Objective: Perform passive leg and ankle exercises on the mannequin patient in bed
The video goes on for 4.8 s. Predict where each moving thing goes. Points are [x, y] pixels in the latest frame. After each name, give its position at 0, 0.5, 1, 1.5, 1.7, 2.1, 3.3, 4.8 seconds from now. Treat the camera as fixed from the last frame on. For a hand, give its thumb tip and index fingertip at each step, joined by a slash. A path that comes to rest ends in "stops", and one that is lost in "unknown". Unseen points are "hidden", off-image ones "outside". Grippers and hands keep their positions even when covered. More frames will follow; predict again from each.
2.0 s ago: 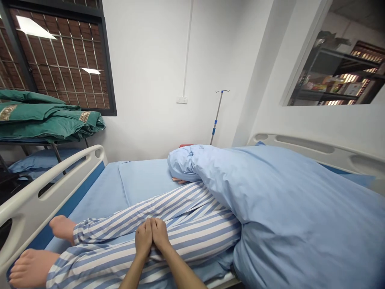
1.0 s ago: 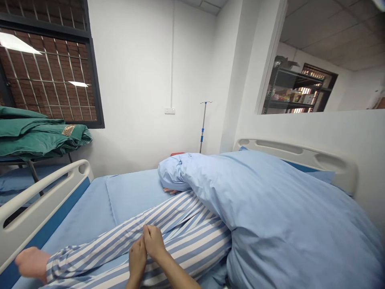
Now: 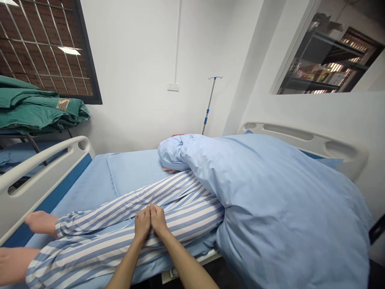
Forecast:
left hand: [150, 206]/[153, 216] [150, 206]/[151, 219] [154, 199]/[154, 210] [157, 203]/[160, 213] [157, 203]/[159, 215] [158, 201]/[159, 212] [167, 202]/[167, 213] [178, 192]/[180, 201]
right hand: [152, 204]/[149, 214] [160, 201]/[159, 213] [162, 201]/[159, 212] [160, 201]/[157, 211] [162, 198]/[160, 209] [166, 200]/[163, 211] [175, 199]/[175, 210] [187, 194]/[185, 204]

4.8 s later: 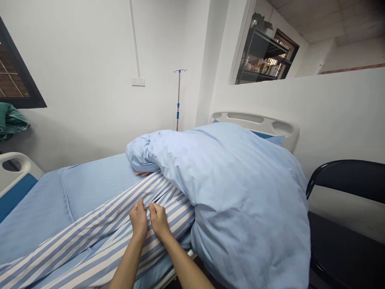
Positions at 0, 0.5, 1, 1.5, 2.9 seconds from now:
left hand: [142, 202]/[145, 212] [148, 206]/[152, 215] [150, 206]/[151, 218] [161, 197]/[164, 207] outside
right hand: [151, 203]/[150, 215] [150, 203]/[151, 214] [160, 202]/[160, 213] [166, 196]/[165, 206] [165, 199]/[168, 205]

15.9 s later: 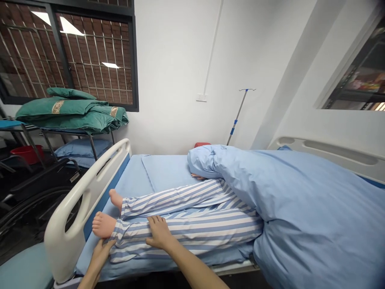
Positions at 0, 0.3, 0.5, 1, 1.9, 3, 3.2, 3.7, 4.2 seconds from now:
left hand: [114, 237]/[111, 237] [118, 243]/[116, 250] [111, 247]/[112, 251] [124, 240]/[124, 232] [135, 231]/[138, 224] [141, 215]/[142, 216] [142, 216]/[141, 219] [141, 217]/[141, 220] [142, 216]/[144, 213]
right hand: [146, 241]/[147, 220] [150, 246]/[151, 224] [150, 246]/[150, 224] [151, 247]/[150, 222] [152, 246]/[151, 222] [152, 245]/[150, 222] [152, 245]/[150, 222] [144, 228]/[142, 217] [158, 205]/[158, 206]

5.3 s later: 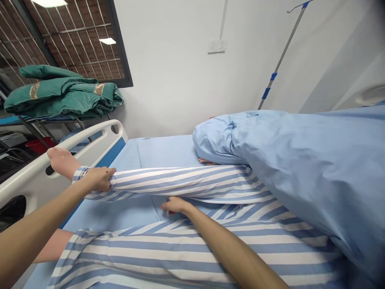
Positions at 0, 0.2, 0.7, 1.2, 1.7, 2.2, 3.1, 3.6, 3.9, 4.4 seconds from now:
mannequin leg in striped pajamas: [176, 181] [175, 177] [193, 152] [186, 161] [183, 167] [194, 152] [176, 176] [190, 159] [195, 153] [189, 160]
left hand: [108, 186]/[113, 176] [109, 188]/[112, 179] [151, 190]/[148, 183] [124, 186]/[125, 177] [111, 182]/[116, 173] [149, 190]/[147, 180] [106, 180]/[112, 173] [133, 188]/[135, 178] [149, 189]/[147, 179] [132, 189]/[134, 179]
right hand: [162, 208]/[164, 210] [160, 196]/[160, 197] [181, 174]/[180, 174] [171, 183]/[170, 184] [166, 185]/[166, 186] [183, 173]/[186, 180] [162, 194]/[156, 194] [176, 179]/[174, 182] [183, 174]/[183, 176] [174, 181]/[171, 182]

